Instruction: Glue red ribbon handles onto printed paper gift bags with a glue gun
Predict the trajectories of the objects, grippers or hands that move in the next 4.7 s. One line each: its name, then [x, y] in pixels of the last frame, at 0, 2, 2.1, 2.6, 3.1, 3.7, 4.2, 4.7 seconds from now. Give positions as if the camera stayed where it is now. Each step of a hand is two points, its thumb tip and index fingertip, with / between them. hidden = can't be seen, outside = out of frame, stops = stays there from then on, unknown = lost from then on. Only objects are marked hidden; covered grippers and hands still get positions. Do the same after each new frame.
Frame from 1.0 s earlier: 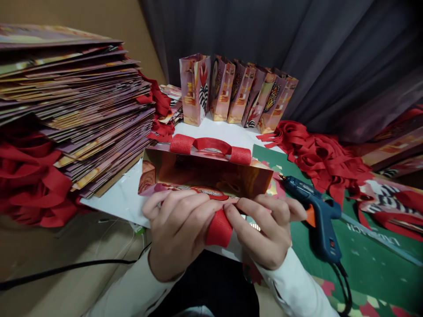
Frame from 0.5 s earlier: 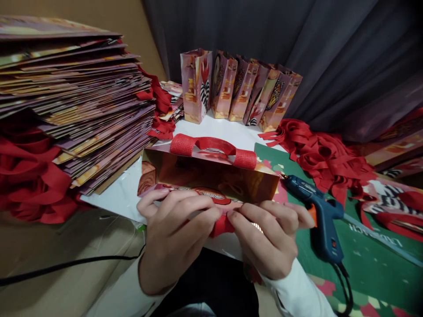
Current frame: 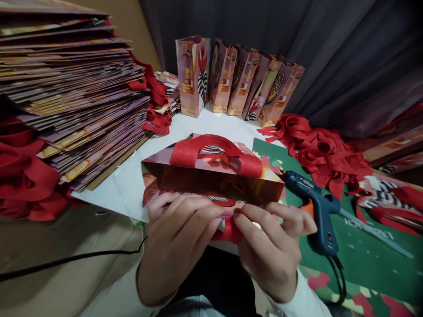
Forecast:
right hand: [250, 222]/[234, 221] [256, 245]/[240, 231] [252, 244]/[238, 229] [244, 238]/[233, 228] [266, 241]/[243, 233] [254, 246]/[238, 227] [246, 233]/[234, 225] [258, 237]/[244, 233]

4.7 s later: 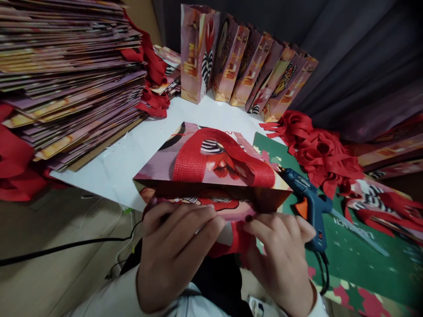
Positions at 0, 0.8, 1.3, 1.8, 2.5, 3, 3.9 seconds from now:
pink printed gift bag with red ribbon handles: [211, 173] [207, 171] [207, 169] [207, 166] stops
left hand: [212, 223]/[224, 225] [220, 227]/[227, 219] unknown
right hand: [256, 233]/[243, 228] [240, 219]/[236, 222] [260, 229]/[252, 227] [235, 207]/[233, 209] [219, 222]/[218, 219] [220, 221]/[216, 219] [230, 227]/[225, 220]

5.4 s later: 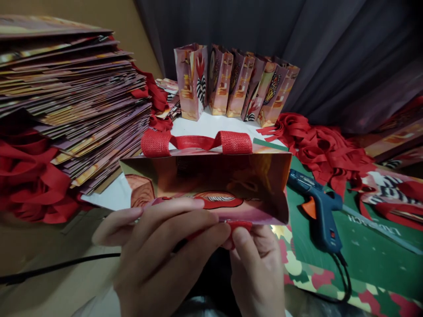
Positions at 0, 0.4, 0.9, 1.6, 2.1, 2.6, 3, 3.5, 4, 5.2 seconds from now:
pink printed gift bag with red ribbon handles: [208, 180] [206, 183] [208, 183] [217, 184] [210, 181] [220, 182] [211, 182] [215, 180] [218, 176] [231, 174]
left hand: [201, 237]/[219, 230] [194, 248]/[217, 232] [187, 247]/[215, 234] [197, 235]/[215, 227] [196, 232]/[219, 223] [207, 215]/[226, 223] [199, 230]/[217, 226] [207, 219]/[227, 225] [216, 213]/[224, 212] [240, 213]/[248, 199]
right hand: [235, 228]/[231, 223] [233, 230]/[233, 224] [227, 230]/[230, 227] [230, 224]/[228, 223] [224, 227]/[224, 225] [232, 222]/[227, 225] [229, 226]/[229, 226] [235, 223]/[234, 224] [238, 219]/[233, 219] [253, 207]/[253, 213]

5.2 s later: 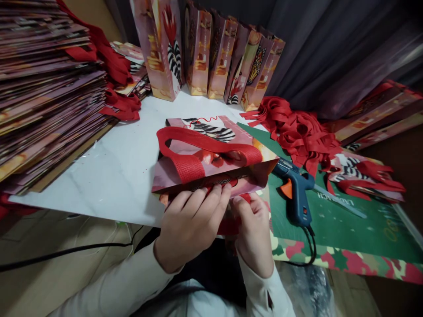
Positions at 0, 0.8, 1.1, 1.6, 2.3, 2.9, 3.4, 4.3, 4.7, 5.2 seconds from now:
right hand: [234, 194]/[234, 201] [237, 199]/[237, 203] [233, 194]/[233, 204] [229, 192]/[231, 200] [228, 196]/[236, 209] [229, 194]/[238, 209] [233, 201]/[239, 211] [226, 201]/[236, 211] [230, 198]/[236, 210] [229, 195]/[234, 209]

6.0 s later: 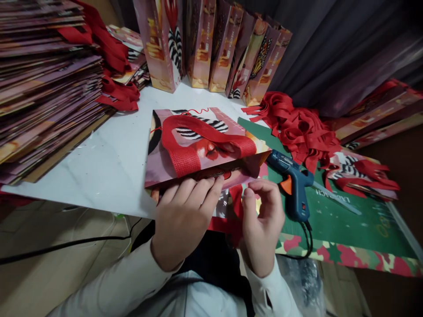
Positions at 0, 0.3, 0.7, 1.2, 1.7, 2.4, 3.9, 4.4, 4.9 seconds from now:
pink printed gift bag with red ribbon handles: [204, 153] [199, 151] [200, 154] [194, 151] [181, 151] [169, 146] [172, 143] [174, 145] [181, 145]
left hand: [213, 190]/[222, 177] [214, 190]/[223, 178] [211, 194]/[221, 189] [212, 192]/[214, 190] [202, 196]/[205, 199] [179, 200]/[192, 191] [179, 196]/[182, 196] [180, 193]/[181, 199] [174, 212]/[179, 221]
right hand: [247, 191]/[248, 190] [237, 188]/[234, 195] [227, 188]/[226, 201] [222, 189]/[223, 202] [211, 195]/[210, 200] [199, 196]/[194, 203] [195, 199]/[193, 208] [198, 198]/[194, 206] [213, 191]/[208, 201]

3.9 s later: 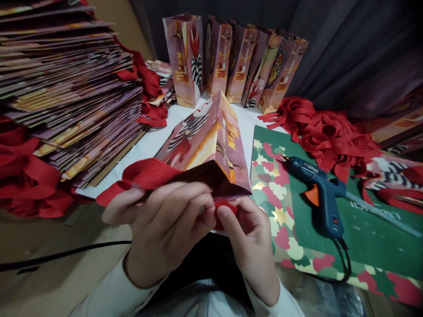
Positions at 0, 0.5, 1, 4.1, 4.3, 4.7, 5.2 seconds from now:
pink printed gift bag with red ribbon handles: [200, 154] [201, 156] [207, 156] [231, 154] [231, 155] [222, 153] [214, 152]
left hand: [206, 201]/[209, 201] [207, 199]/[209, 204] [203, 216]/[207, 224] [224, 238]/[235, 230] [214, 230]/[225, 235] unknown
right hand: [220, 204]/[218, 213] [223, 204]/[219, 211] [235, 198]/[231, 207] [270, 196]/[279, 199] [304, 192]/[298, 213] [316, 215]/[319, 239] [350, 253]/[329, 271]

